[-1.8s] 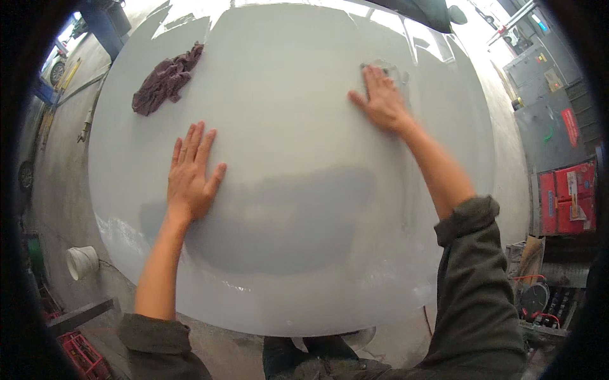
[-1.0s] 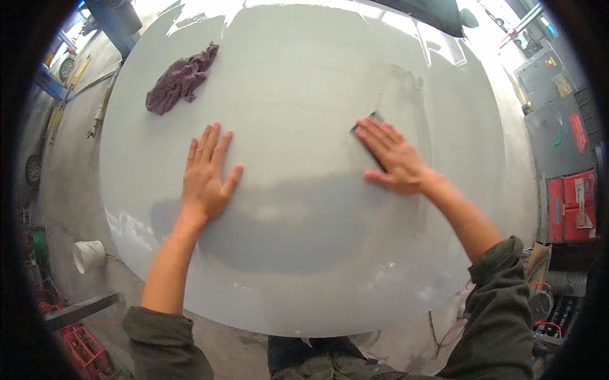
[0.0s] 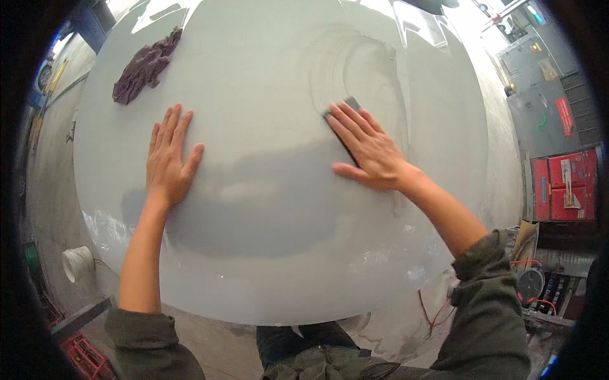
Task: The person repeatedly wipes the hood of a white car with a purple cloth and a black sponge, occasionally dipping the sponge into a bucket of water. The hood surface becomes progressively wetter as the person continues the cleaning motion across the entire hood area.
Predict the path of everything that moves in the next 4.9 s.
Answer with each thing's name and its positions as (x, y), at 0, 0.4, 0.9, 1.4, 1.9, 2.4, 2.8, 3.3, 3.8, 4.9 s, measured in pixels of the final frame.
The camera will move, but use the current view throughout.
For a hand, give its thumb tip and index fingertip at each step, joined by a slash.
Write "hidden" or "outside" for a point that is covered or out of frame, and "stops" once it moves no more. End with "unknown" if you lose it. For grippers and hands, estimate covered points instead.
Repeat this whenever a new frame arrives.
black sanding sponge: (352, 128) (386, 66) (417, 72) (411, 140) (403, 185) (420, 133) (332, 282) (300, 249) (414, 245) (402, 237)
left hand: (201, 143)/(192, 109) (208, 136)/(201, 100) (210, 136)/(204, 100) (204, 143)/(197, 107) (197, 132)/(193, 100) (208, 133)/(202, 100) unknown
right hand: (335, 152)/(339, 102) (360, 80)/(376, 53) (391, 81)/(407, 59) (390, 160)/(404, 120) (372, 199)/(398, 163) (390, 139)/(413, 112) (303, 294)/(322, 264) (255, 267)/(293, 239) (382, 241)/(416, 223) (375, 237)/(407, 206)

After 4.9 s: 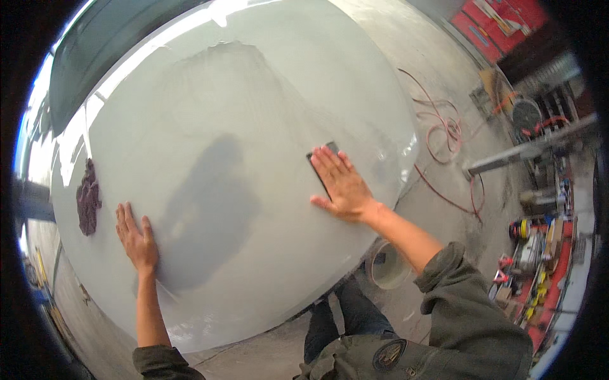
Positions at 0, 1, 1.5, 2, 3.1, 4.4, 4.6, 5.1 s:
black sanding sponge: (330, 170) (230, 47) (211, 55) (212, 50) (260, 127) (288, 94) (264, 82) (258, 103)
left hand: (144, 218)/(127, 203) (149, 223)/(131, 204) (154, 221)/(133, 203) (157, 221)/(136, 203) (153, 224)/(133, 208) unknown
right hand: (308, 188)/(313, 145) (214, 74)/(217, 48) (200, 81)/(200, 55) (194, 78)/(201, 52) (262, 145)/(246, 128) (281, 94)/(287, 73) (260, 85)/(267, 74) (255, 105)/(258, 82)

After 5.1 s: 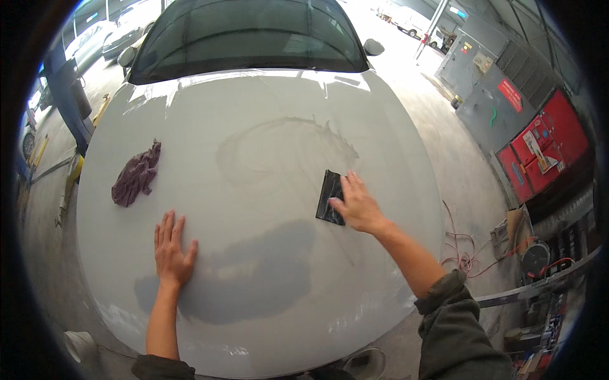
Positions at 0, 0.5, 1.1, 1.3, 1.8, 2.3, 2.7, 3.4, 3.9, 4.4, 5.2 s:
black sanding sponge: (334, 199) (315, 150) (280, 160) (304, 154) (272, 170) (317, 209) (332, 134) (295, 145) (366, 275) (353, 157) (363, 210)
left hand: (191, 244)/(179, 218) (190, 246)/(180, 218) (192, 245)/(181, 218) (190, 248)/(177, 220) (184, 250)/(173, 222) (185, 248)/(173, 221) (190, 244)/(180, 216) (187, 246)/(177, 220) (199, 237)/(174, 218) (196, 238)/(171, 220) (219, 262)/(195, 237)
right hand: (332, 200)/(341, 180) (293, 172)/(304, 144) (263, 180)/(269, 149) (288, 176)/(288, 146) (261, 198)/(258, 163) (306, 234)/(302, 197) (307, 145)/(320, 123) (274, 160)/(283, 134) (343, 302)/(353, 266) (327, 166)/(343, 144) (349, 231)/(351, 199)

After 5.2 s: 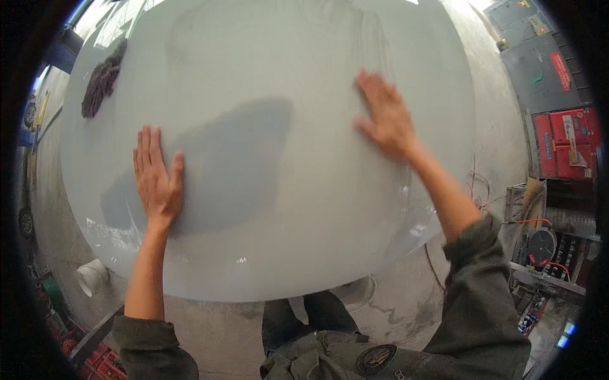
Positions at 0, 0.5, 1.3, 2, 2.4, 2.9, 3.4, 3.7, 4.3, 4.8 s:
black sanding sponge: (377, 98) (374, 175) (383, 231) (382, 181) (388, 137) (397, 142) (393, 199) (377, 118) (371, 165) (333, 42)
left hand: (181, 155)/(157, 128) (173, 138)/(155, 114) (194, 226)/(177, 194) (210, 171)/(186, 136) (207, 159)/(183, 125) (219, 106)/(197, 79) (216, 98)/(196, 73) (226, 112)/(202, 84) (233, 105)/(207, 79) (237, 108)/(209, 81)
right hand: (355, 123)/(362, 81) (340, 187)/(369, 147) (347, 240)/(376, 215) (351, 212)/(368, 166) (362, 156)/(382, 119) (376, 176)/(381, 130) (365, 228)/(374, 184) (366, 157)/(359, 111) (344, 193)/(350, 144) (300, 60)/(320, 28)

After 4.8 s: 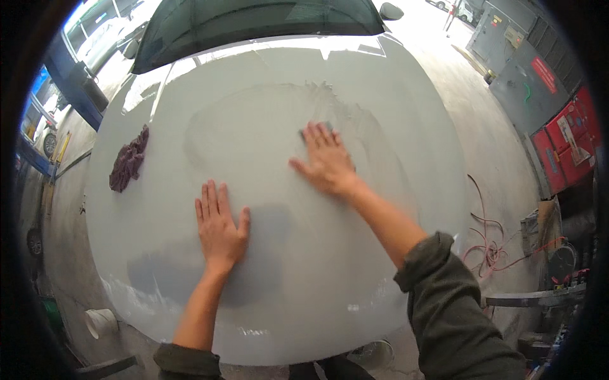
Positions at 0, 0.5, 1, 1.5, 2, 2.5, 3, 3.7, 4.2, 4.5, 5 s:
black sanding sponge: (320, 142) (304, 129) (324, 184) (333, 201) (308, 158) (297, 92) (282, 83) (258, 126) (294, 171) (294, 140) (337, 136)
left hand: (243, 210)/(219, 185) (250, 213)/(224, 186) (254, 205)/(228, 181) (188, 234)/(171, 205) (184, 232)/(168, 204) (187, 229)/(172, 199) (191, 232)/(174, 200) (185, 228)/(170, 200) (181, 231)/(167, 202) (178, 229)/(164, 201) (180, 233)/(167, 205)
right hand: (293, 164)/(308, 130) (290, 159)/(294, 121) (293, 205)/(309, 167) (315, 236)/(319, 192) (297, 184)/(299, 146) (276, 112)/(287, 86) (265, 100)/(273, 78) (243, 149)/(248, 115) (293, 210)/(281, 172) (277, 163)/(284, 128) (321, 162)/(328, 126)

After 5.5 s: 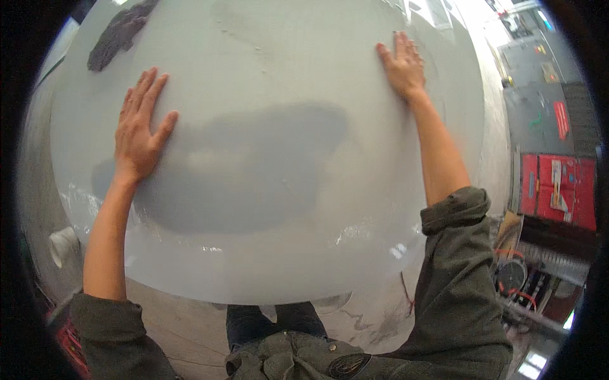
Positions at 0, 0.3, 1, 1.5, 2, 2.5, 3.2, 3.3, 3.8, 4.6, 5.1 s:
black sanding sponge: (404, 51) (387, 170) (328, 239) (353, 240) (424, 194) (368, 200) (391, 147) (374, 199) (403, 129) (407, 176) (411, 166)
left hand: (173, 115)/(164, 76) (172, 100)/(163, 65) (166, 82)/(163, 50) (168, 86)/(163, 54) (173, 95)/(169, 61) (169, 105)/(162, 70) (172, 103)/(164, 69) (176, 96)/(161, 66) (228, 108)/(199, 74) (218, 109)/(193, 75) (203, 102)/(179, 71)
right hand: (378, 44)/(399, 31) (348, 175)/(384, 143) (280, 259)/(312, 229) (319, 235)/(362, 219) (399, 179)/(430, 173) (333, 227)/(354, 185) (356, 153)/(391, 125) (338, 210)/(373, 177) (373, 148)/(396, 110) (384, 201)/(397, 160) (384, 180)/(407, 146)

